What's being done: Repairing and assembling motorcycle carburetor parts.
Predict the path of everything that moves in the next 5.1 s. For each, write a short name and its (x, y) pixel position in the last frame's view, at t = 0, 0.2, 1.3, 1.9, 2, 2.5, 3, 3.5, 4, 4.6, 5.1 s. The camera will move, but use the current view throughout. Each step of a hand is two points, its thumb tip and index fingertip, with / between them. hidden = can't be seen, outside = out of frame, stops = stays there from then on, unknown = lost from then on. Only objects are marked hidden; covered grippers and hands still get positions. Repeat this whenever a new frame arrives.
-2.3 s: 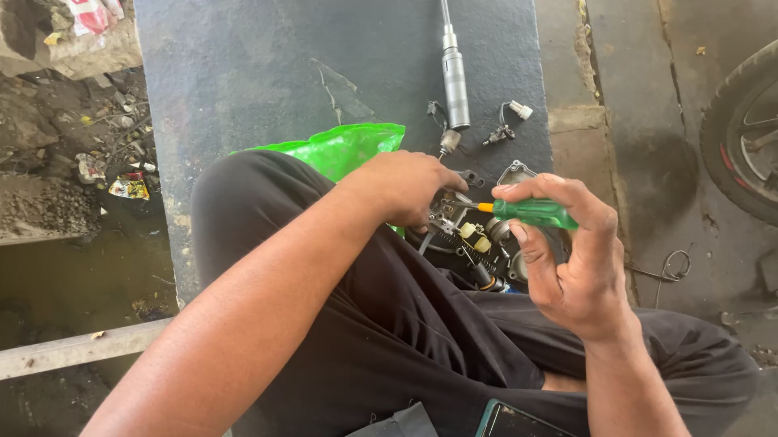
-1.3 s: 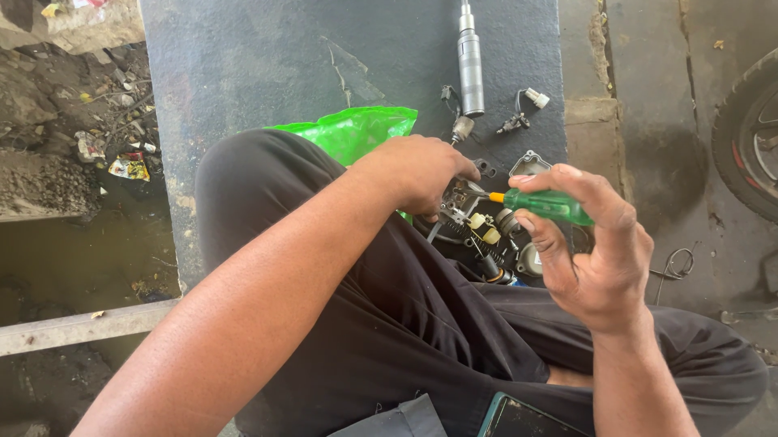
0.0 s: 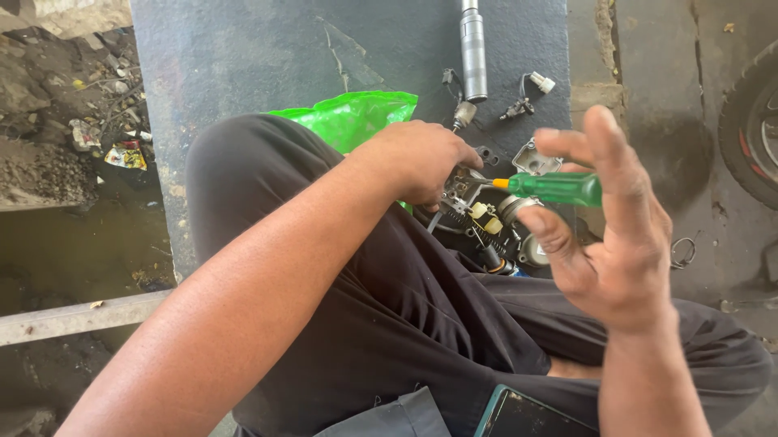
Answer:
green-handled screwdriver: (537, 186) (532, 189) (546, 173) (549, 178) (547, 184) (537, 190) (542, 182) (559, 178) (530, 224) (524, 235) (520, 231)
teal smartphone: (532, 418) (532, 418) (532, 418) (581, 436) outside (526, 417) (526, 417) (526, 417) hidden hidden hidden
metal carburetor body: (461, 191) (460, 190) (470, 172) (470, 172) (470, 172) (470, 172) (461, 176) (459, 178) (464, 226) (476, 238) (473, 201)
left hand: (426, 207)/(478, 166) (424, 206)/(478, 165) (496, 292)/(488, 255) outside/(558, 393) outside/(558, 394) (405, 218)/(444, 118) (427, 212)/(468, 141) (434, 222)/(477, 148) (428, 257)/(472, 190) (431, 260)/(470, 183) unknown
right hand: (522, 212)/(594, 129) (516, 216)/(594, 133) (536, 206)/(599, 129) (527, 199)/(592, 130) (525, 198)/(593, 130) (519, 202)/(582, 124) (529, 192)/(601, 124) (548, 185)/(635, 109) (525, 220)/(575, 166) (508, 247)/(556, 176) (513, 242)/(549, 168)

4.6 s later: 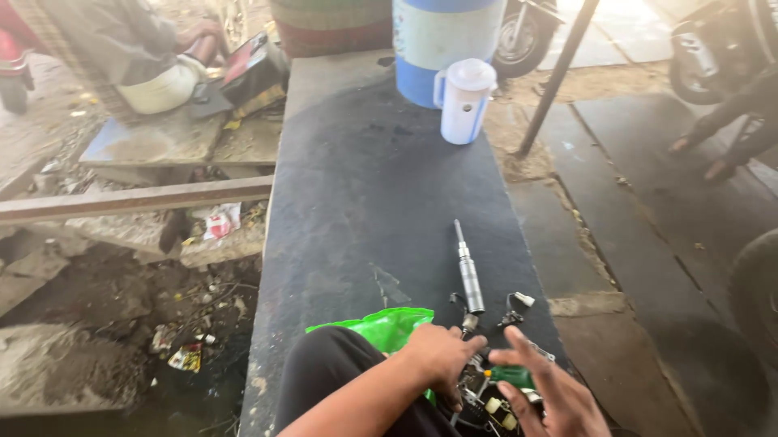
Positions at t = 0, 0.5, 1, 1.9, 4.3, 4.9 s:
green-handled screwdriver: (508, 375) (501, 370) (500, 352) (502, 353) hidden (468, 326)
metal carburetor body: (475, 380) (466, 350) (466, 350) (466, 350) hidden (449, 335)
right hand: (501, 387)/(517, 329) (501, 380)/(507, 323) (491, 361)/(496, 322) (486, 363)/(504, 318) (452, 310)/(449, 275) (458, 334)/(476, 287)

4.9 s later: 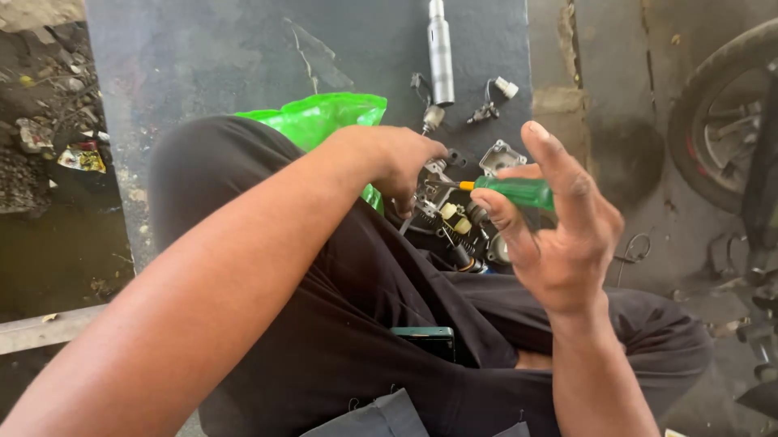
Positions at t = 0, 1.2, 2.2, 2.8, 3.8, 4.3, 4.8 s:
green-handled screwdriver: (503, 191) (497, 200) (512, 212) (509, 213) (508, 213) (546, 225) (548, 227)
metal carburetor body: (433, 188) (455, 191) (454, 190) (459, 190) (462, 190) (473, 186) (481, 186)
left hand: (399, 216)/(443, 154) (419, 221)/(440, 177) (416, 220)/(449, 171) (420, 221)/(451, 168) (426, 222)/(450, 177) (452, 224)/(482, 169) (461, 229)/(486, 166)
right hand: (480, 199)/(538, 127) (490, 206)/(521, 151) (523, 219)/(559, 209) (520, 220)/(546, 210) (518, 219)/(547, 175) (617, 270)/(569, 208) (556, 252)/(573, 220)

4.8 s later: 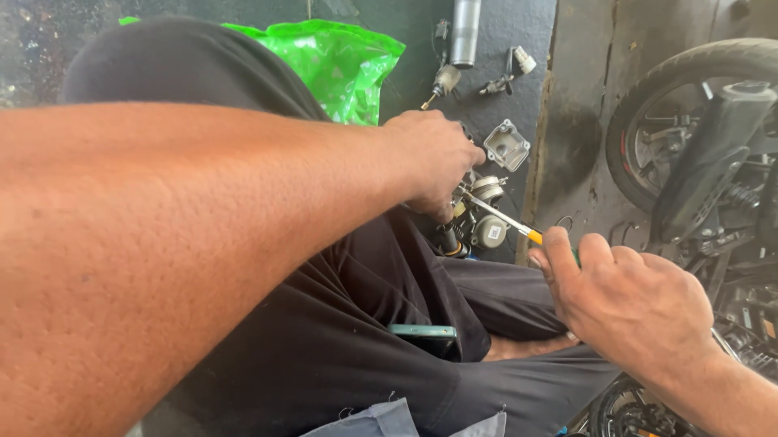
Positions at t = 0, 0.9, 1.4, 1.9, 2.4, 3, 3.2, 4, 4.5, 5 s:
right hand: (540, 263)/(560, 234) (540, 259)/(566, 251) (567, 268)/(557, 215) (550, 260)/(546, 220) (542, 262)/(539, 220) (544, 259)/(542, 220) (540, 258)/(540, 220) (542, 256)/(537, 215) (534, 245)/(566, 245) (530, 235)/(561, 241)

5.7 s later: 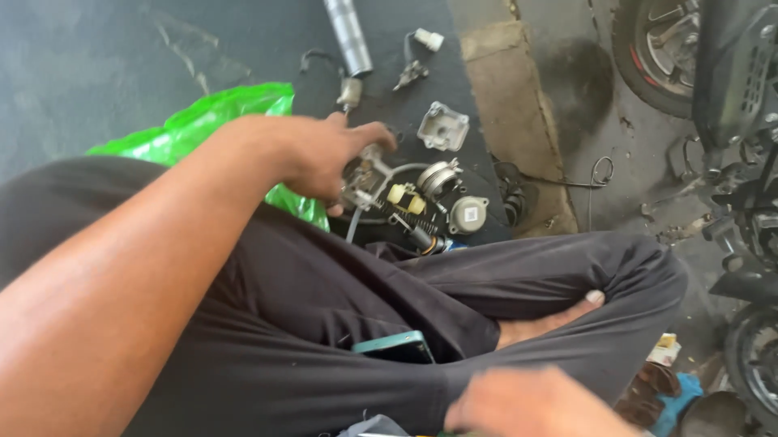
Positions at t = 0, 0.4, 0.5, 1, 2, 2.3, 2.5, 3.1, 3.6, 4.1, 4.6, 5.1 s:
green-handled screwdriver: (440, 435) hidden hidden hidden hidden hidden hidden hidden hidden hidden hidden (392, 422)
yellow carburetor float: (406, 199) (397, 200) (393, 198) (413, 204) (435, 141) (437, 143) (433, 144) (418, 152) (416, 148) (412, 145) (407, 138) (416, 131)
metal carburetor body: (365, 178) (355, 176) (355, 174) (352, 171) (345, 173) (344, 173) (343, 173) (341, 174) (348, 171) (350, 172) (344, 163) (344, 159)
left hand: (333, 216)/(391, 146) (320, 199)/(370, 144) (318, 200)/(372, 143) (314, 200)/(372, 135) (317, 195)/(316, 195) (314, 197)/(312, 188) (312, 198)/(309, 182) (312, 193)/(307, 182) (324, 198)/(316, 183) (325, 206)/(317, 177) (324, 184)/(316, 172) (314, 175)/(308, 166)
right hand: (477, 424)/(469, 416) (438, 231)/(413, 200) (432, 225)/(405, 200) (428, 231)/(418, 205) (436, 164)/(440, 143) (434, 163)/(439, 145) (431, 165)/(435, 147) (419, 173)/(423, 146) (418, 177)/(419, 154) (414, 171)/(415, 149) (407, 164)/(410, 141) (416, 160)/(423, 134)

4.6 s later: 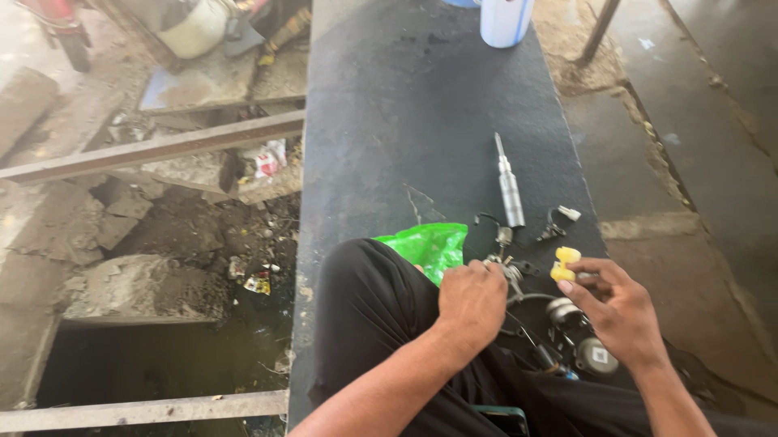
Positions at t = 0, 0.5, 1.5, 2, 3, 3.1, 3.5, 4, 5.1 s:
yellow carburetor float: (565, 265) (570, 259) (580, 257) (581, 257) (586, 263) (587, 264) (586, 263) (587, 264) (581, 267)
left hand: (493, 291)/(488, 282) (485, 282)/(482, 275) (477, 282)/(474, 278) (475, 281)/(475, 277) (491, 284)/(481, 275) (488, 287)/(487, 277) (485, 292)/(484, 286) stops
right hand: (562, 284)/(569, 268) (567, 280)/(576, 261) (578, 273)/(585, 261) (580, 272)/(587, 262) (585, 277)/(591, 259) (585, 278)/(590, 258) (584, 278)/(591, 258) (584, 278)/(592, 257) (577, 281)/(584, 263)

